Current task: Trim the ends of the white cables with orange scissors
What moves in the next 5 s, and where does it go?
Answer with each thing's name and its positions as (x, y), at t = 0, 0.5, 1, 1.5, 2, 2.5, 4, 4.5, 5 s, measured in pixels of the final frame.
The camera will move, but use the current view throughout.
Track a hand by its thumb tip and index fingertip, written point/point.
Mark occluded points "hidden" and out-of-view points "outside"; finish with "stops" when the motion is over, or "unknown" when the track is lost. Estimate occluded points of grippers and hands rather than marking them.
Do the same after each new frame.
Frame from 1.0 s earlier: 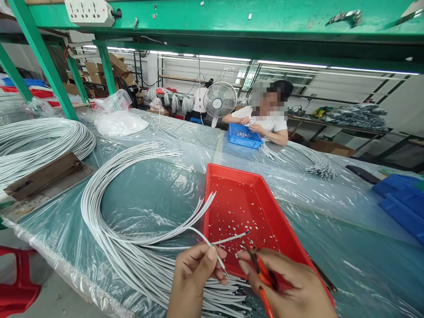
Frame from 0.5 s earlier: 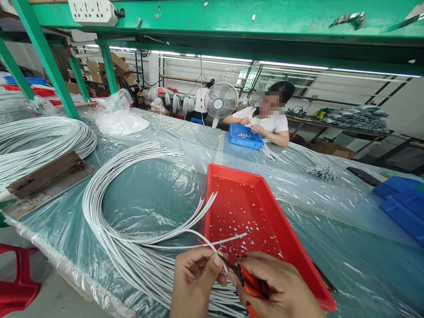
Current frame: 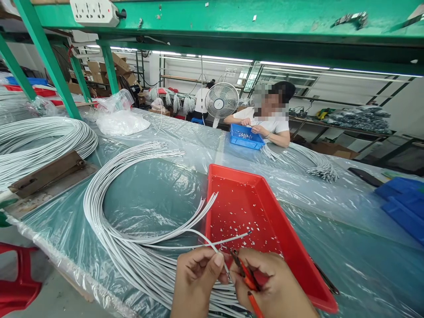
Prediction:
orange scissors: (249, 281) (253, 274) (281, 262) (287, 242) (290, 242) (288, 244) (277, 256) (284, 268) (294, 285)
white cable: (204, 238) (205, 239) (205, 238) (212, 218) (212, 218) (226, 232) hidden hidden hidden
white cable: (226, 240) (226, 240) (226, 240) (226, 240) (226, 240) (234, 235) hidden hidden hidden
left hand: (226, 254)/(234, 273) (224, 254)/(240, 266) (221, 251)/(231, 264) unknown
right hand: (239, 281)/(243, 289) (233, 280)/(243, 287) (260, 250)/(263, 255) (279, 233)/(286, 244) (277, 231)/(294, 250) (275, 232)/(297, 252) (261, 241)/(276, 259) unknown

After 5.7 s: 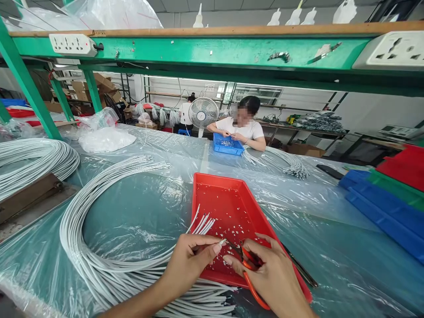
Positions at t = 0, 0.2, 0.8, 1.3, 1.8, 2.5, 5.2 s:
white cable: (215, 246) (217, 248) (217, 251) (217, 252) (214, 253) (217, 252) (188, 253)
left hand: (222, 246)/(229, 249) (224, 247)/(229, 263) (222, 252)/(227, 259) (223, 249)/(227, 272) (218, 250)/(226, 265) (218, 255)/(222, 258) (204, 272)/(209, 285)
right hand: (230, 256)/(255, 267) (231, 258)/(255, 270) (227, 261)/(255, 278) (231, 261)/(261, 281) (229, 261)/(256, 277) (220, 257)/(221, 249) unknown

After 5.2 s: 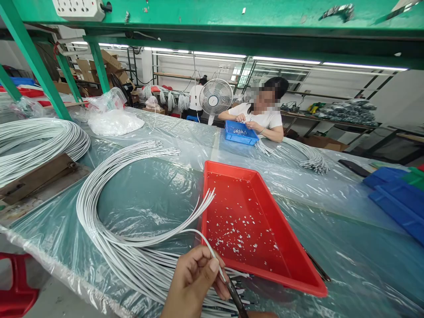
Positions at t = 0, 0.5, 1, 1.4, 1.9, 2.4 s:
orange scissors: hidden hidden (257, 288) (257, 268) (244, 261) (269, 230)
white cable: (203, 238) (205, 239) (208, 239) (212, 244) (207, 247) (212, 239)
left hand: (222, 259)/(226, 271) (223, 257)/(226, 272) (232, 258)/(233, 267) (233, 260)/(241, 274) (228, 264)/(236, 269) (229, 246)/(224, 259)

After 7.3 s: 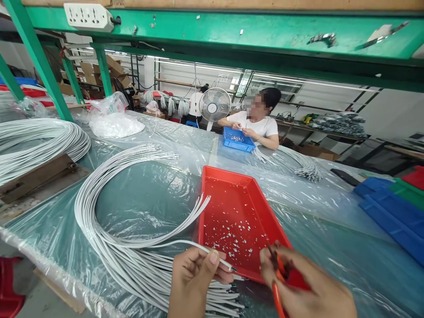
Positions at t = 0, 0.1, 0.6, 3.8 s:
orange scissors: (278, 270) (269, 242) (259, 275) (248, 291)
left hand: (220, 248)/(226, 258) (219, 246)/(224, 257) (221, 246)/(225, 254) (209, 268)/(228, 261)
right hand: (266, 255)/(266, 245) (263, 248)/(268, 246) (230, 267)/(233, 263) (225, 280)/(224, 283)

